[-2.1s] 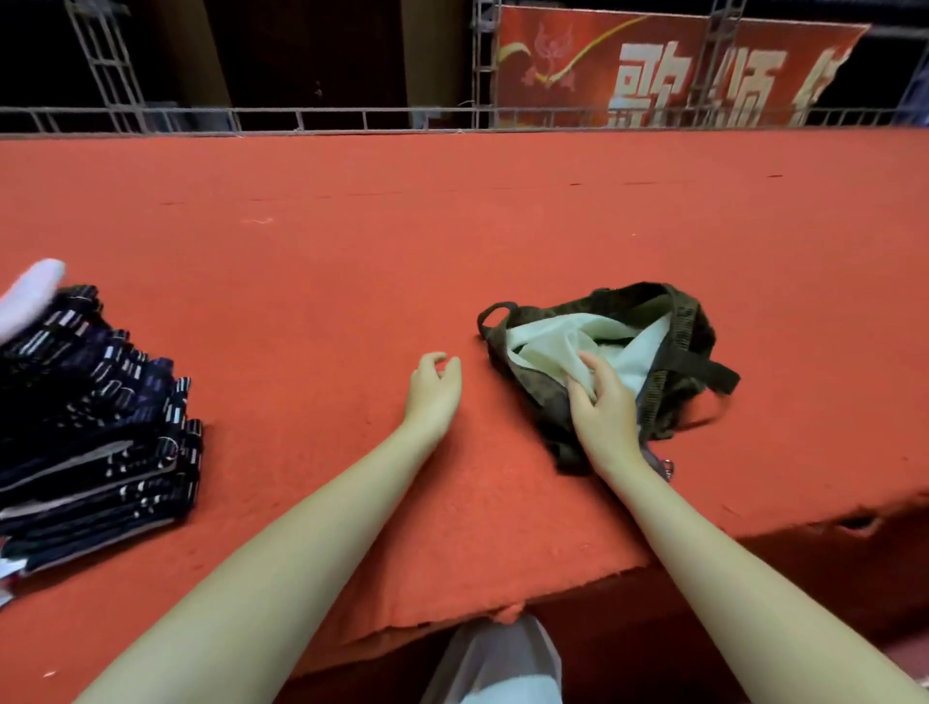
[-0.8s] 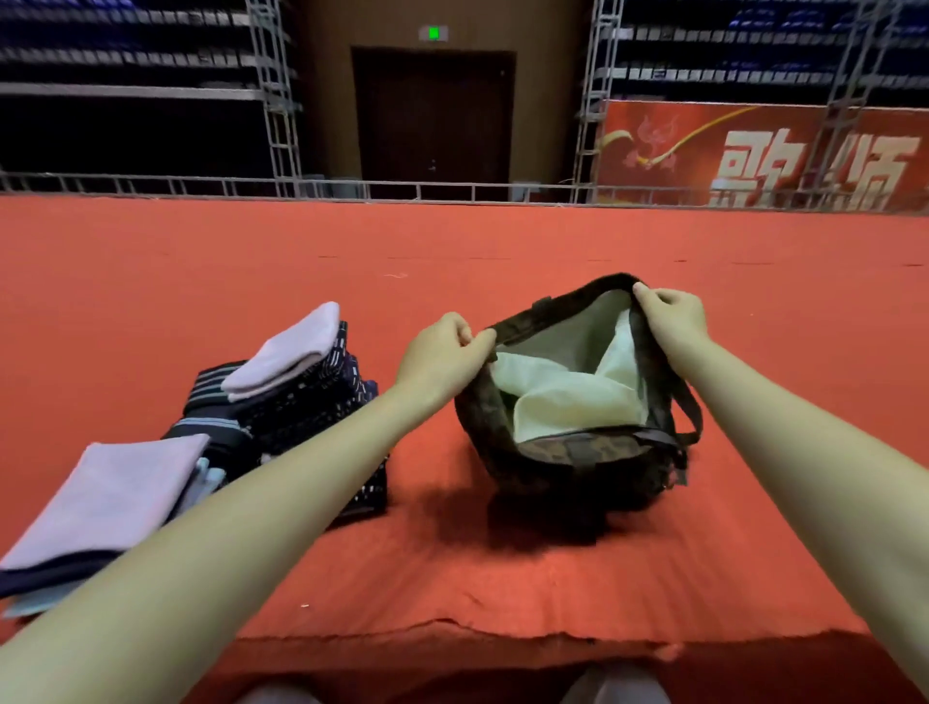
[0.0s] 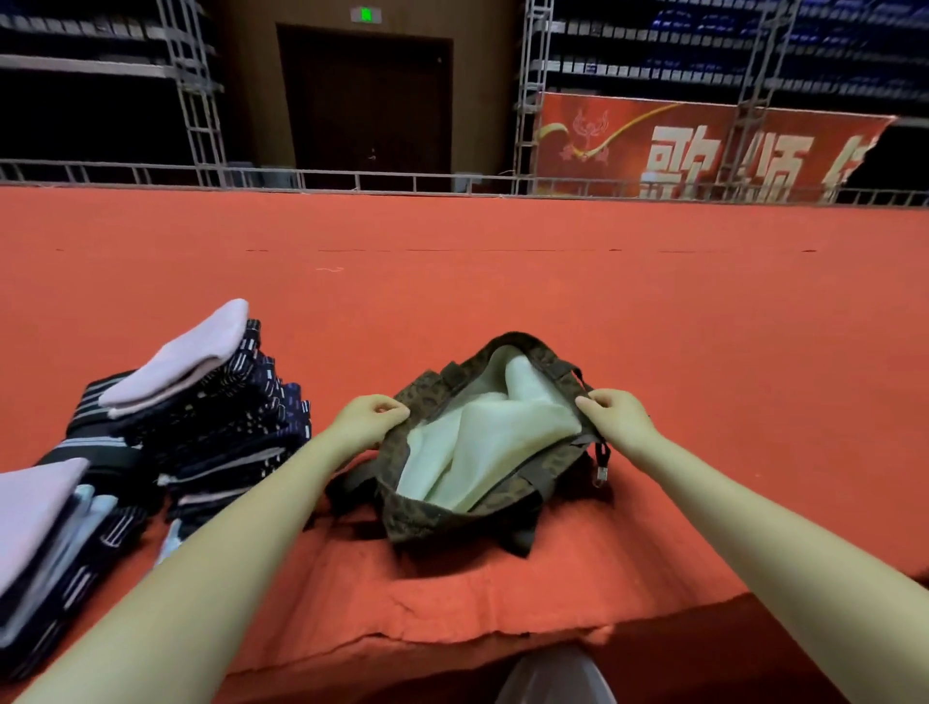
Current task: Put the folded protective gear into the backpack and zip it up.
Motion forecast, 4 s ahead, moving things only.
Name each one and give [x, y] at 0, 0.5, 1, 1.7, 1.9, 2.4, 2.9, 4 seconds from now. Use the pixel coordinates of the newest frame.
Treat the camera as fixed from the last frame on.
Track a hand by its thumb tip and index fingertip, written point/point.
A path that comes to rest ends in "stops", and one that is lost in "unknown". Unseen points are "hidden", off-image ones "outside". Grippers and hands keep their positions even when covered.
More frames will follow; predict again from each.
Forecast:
camouflage bag with pale green lining: [486, 443] [499, 422] [500, 426] [504, 449] [499, 434] [499, 436] [499, 431] [483, 440]
stack of dark patterned sleeves with pink top: [193, 385] [193, 385] [193, 385] [193, 385] [193, 385] [193, 385] [193, 385] [262, 381]
left hand: [406, 409]/[410, 416] [413, 403]/[426, 380] [411, 371]/[411, 363] [449, 427]/[424, 404] [418, 388]/[415, 372] [454, 411]/[437, 397] [433, 355]/[445, 364] [209, 355]/[200, 348]
right hand: [581, 399]/[590, 424] [602, 345]/[595, 352] [607, 302]/[605, 296] [528, 458]/[519, 409] [514, 445]/[509, 406] [518, 405]/[508, 406] [506, 376]/[492, 382] [214, 343]/[239, 383]

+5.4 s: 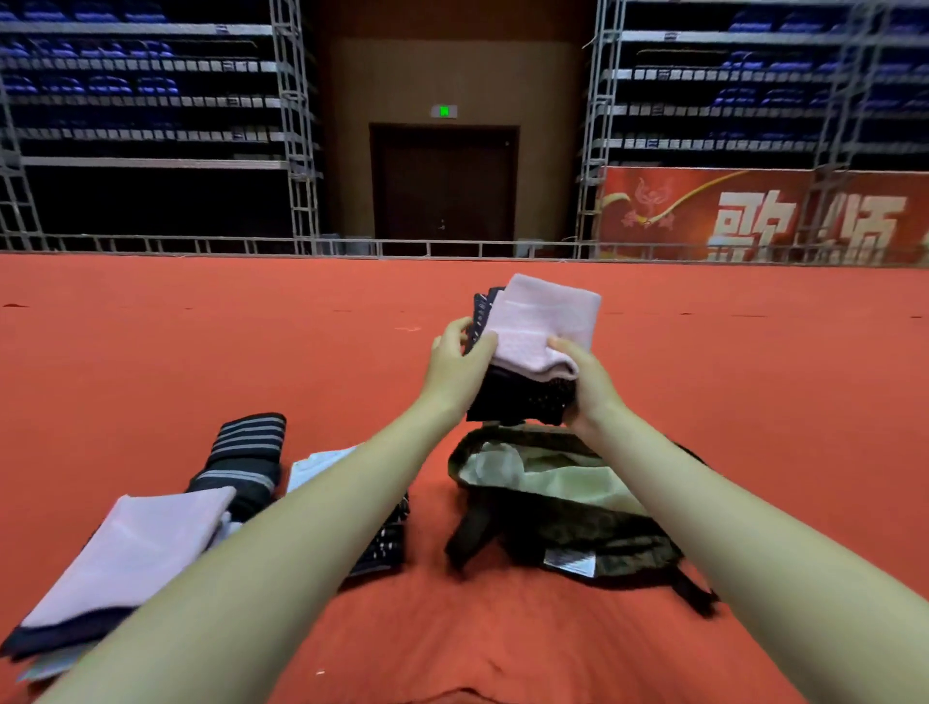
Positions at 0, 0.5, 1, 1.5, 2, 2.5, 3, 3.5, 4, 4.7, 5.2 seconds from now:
camouflage bag with pale green lining: [566, 508] [566, 508] [587, 521] [592, 482] [581, 475] [584, 477] [593, 491] [591, 484] [584, 485] [581, 485] [584, 493]
stack of dark patterned sleeves with pink top: [531, 348] [566, 458] [555, 473] [546, 463] [547, 429] [540, 438] [546, 440] [516, 433] [518, 434] [536, 432] [536, 432]
stack of dark patterned sleeves with light blue top: [356, 508] [356, 508] [356, 508] [356, 508] [356, 508] [356, 508] [356, 508] [356, 508] [356, 508] [356, 508] [336, 514]
left hand: [495, 336]/[481, 324] [519, 452]/[523, 441] [508, 426]/[495, 433] [511, 354]/[502, 382] [491, 388]/[492, 404] [521, 388]/[529, 369] [611, 487]/[604, 492] [565, 484]/[566, 482] [587, 469]/[563, 481] [489, 394]/[508, 392] [335, 488]/[316, 495]
right hand: [539, 338]/[533, 337] [567, 454]/[619, 405] [555, 476]/[572, 466] [544, 469]/[582, 463] [537, 427]/[572, 457] [526, 425]/[543, 439] [629, 507]/[642, 523] [651, 503]/[672, 517] [657, 467]/[667, 493] [626, 415]/[609, 407] [348, 472]/[361, 498]

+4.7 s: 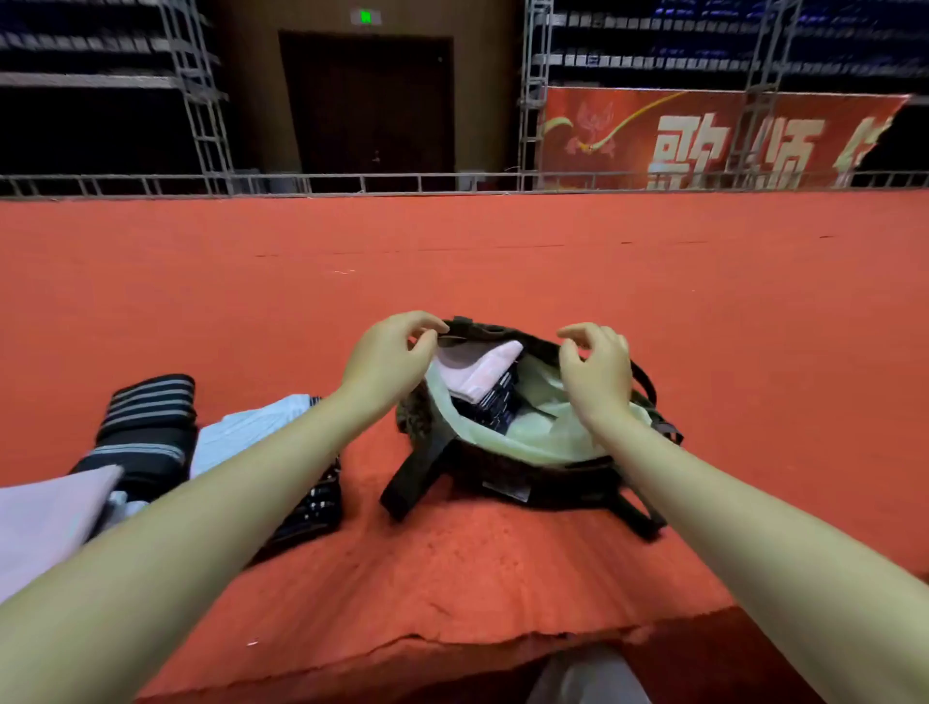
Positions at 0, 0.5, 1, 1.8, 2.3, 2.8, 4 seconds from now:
camouflage bag with pale green lining: [525, 421] [529, 428] [529, 428] [529, 428] [530, 424] [559, 388] [546, 406]
stack of dark patterned sleeves with light blue top: [269, 457] [278, 472] [318, 402] [564, 386] [562, 393] [544, 381] [537, 385]
left hand: [427, 333]/[448, 330] [264, 448]/[246, 456] [292, 384]/[321, 397] [538, 370]/[541, 360] [587, 367]/[589, 340] [605, 396]/[603, 382] [499, 328]/[497, 325]
right hand: [572, 346]/[555, 339] [276, 430]/[298, 455] [327, 388]/[323, 395] [569, 375]/[566, 372] [641, 404]/[640, 417] [661, 333]/[663, 339] [517, 393]/[520, 375]

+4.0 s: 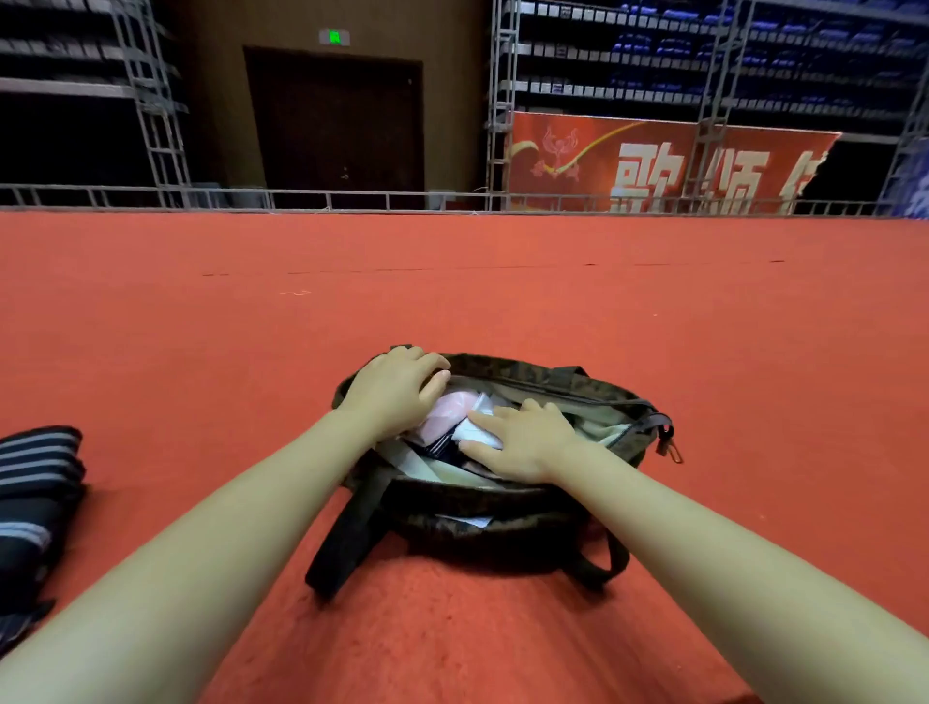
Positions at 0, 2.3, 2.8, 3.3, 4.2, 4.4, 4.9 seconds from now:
camouflage bag with pale green lining: [493, 462] [480, 472] [480, 472] [480, 472] [480, 472] [480, 472] [479, 481]
stack of pink, navy and gray folded sleeves: hidden outside outside [181, 497] [540, 393] [537, 396] [547, 386]
folded navy sleeves with purple lines: hidden outside outside outside [439, 327] [432, 396] [401, 392]
right hand: [463, 443]/[469, 419] outside outside [197, 483]/[208, 470] [554, 378]/[555, 384] [543, 380]/[559, 387] [411, 380]/[420, 346]

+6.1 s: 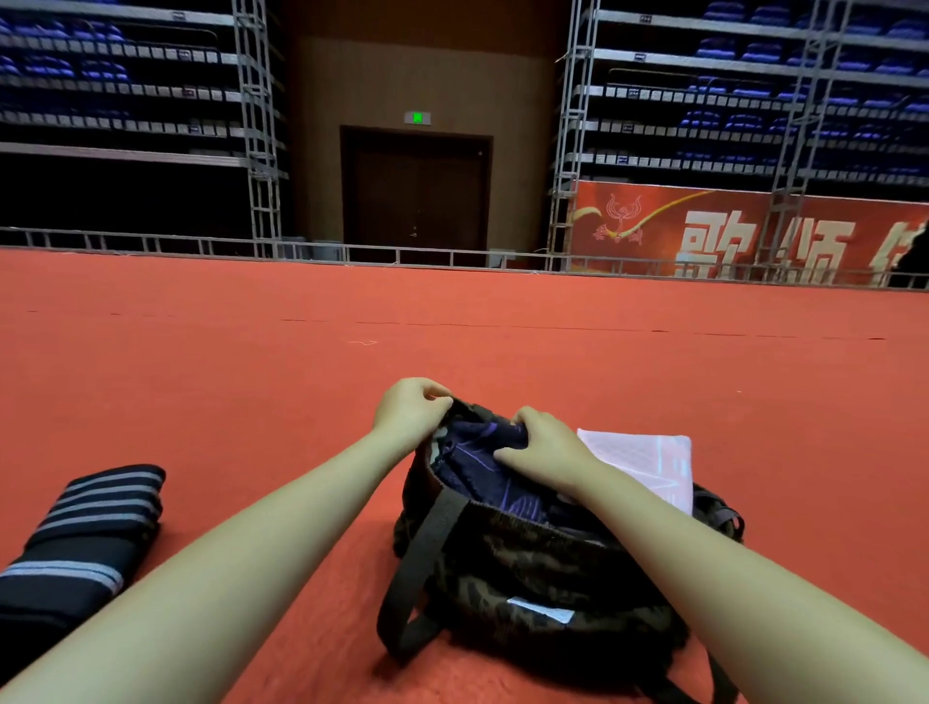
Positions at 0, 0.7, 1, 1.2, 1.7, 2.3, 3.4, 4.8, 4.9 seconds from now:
camouflage bag with pale green lining: [552, 559] [553, 554] [553, 560] [557, 566] [557, 566] [572, 539] [557, 566] [535, 552] [535, 552]
stack of pink, navy and gray folded sleeves: [639, 472] [639, 472] [639, 472] [626, 492] [587, 478] [622, 488] [616, 477] stops
folded navy sleeves with purple lines: [486, 467] [491, 467] [510, 475] [482, 458] [497, 476] [484, 485] stops
folded black wrap with central gray double stripe: [61, 592] [61, 592] [61, 592] [61, 592] [61, 592] [61, 592] [61, 592] [160, 547] [244, 495]
left hand: [445, 399]/[456, 400] [438, 391]/[446, 394] [470, 388]/[490, 378] [560, 456]/[574, 420] [491, 445]/[493, 422] [630, 484]/[638, 461] [447, 481]/[450, 470] [153, 512]/[168, 506] [218, 460]/[232, 456]
right hand: [501, 449]/[514, 435] [519, 427]/[531, 420] [539, 411]/[552, 395] [644, 412]/[658, 397] [608, 469]/[622, 430] [700, 419]/[734, 458] [655, 521]/[676, 536] [183, 519]/[182, 533] [264, 470]/[263, 481]

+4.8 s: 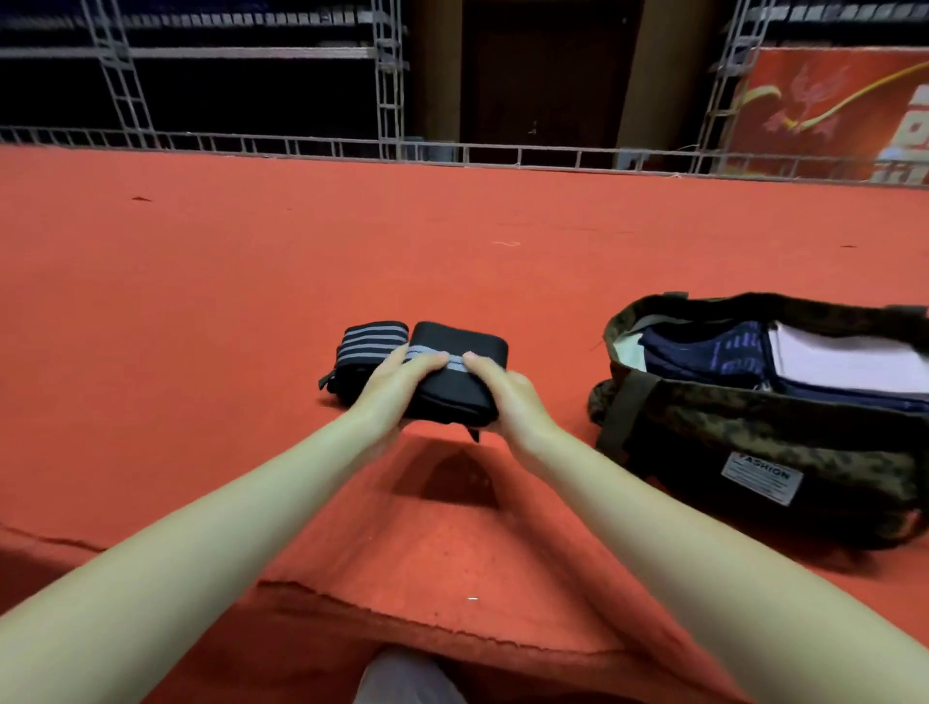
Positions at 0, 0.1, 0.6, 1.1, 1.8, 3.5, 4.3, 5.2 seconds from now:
camouflage bag with pale green lining: [777, 421] [777, 421] [764, 428] [787, 411] [821, 419] [821, 419] [775, 413] [784, 417]
folded black wrap with central gray double stripe: [454, 375] [523, 341] [712, 334] [681, 328] [708, 326] stops
folded black wrap with four gray stripes: [366, 356] [366, 356] [366, 356] [366, 356] [366, 356] [621, 221] [835, 314] [805, 332]
left hand: [450, 348]/[446, 348] [502, 312]/[500, 314] [621, 337]/[620, 339] [634, 277]/[643, 300] [594, 263]/[604, 287] [615, 185]/[585, 206] [742, 264]/[744, 230] [764, 258]/[762, 258]
right hand: [465, 358]/[458, 370] [536, 324]/[532, 334] [742, 309]/[755, 314] [686, 327]/[691, 318] [761, 296]/[728, 292] [640, 183]/[610, 200] [843, 280]/[827, 295] [801, 324]/[806, 304]

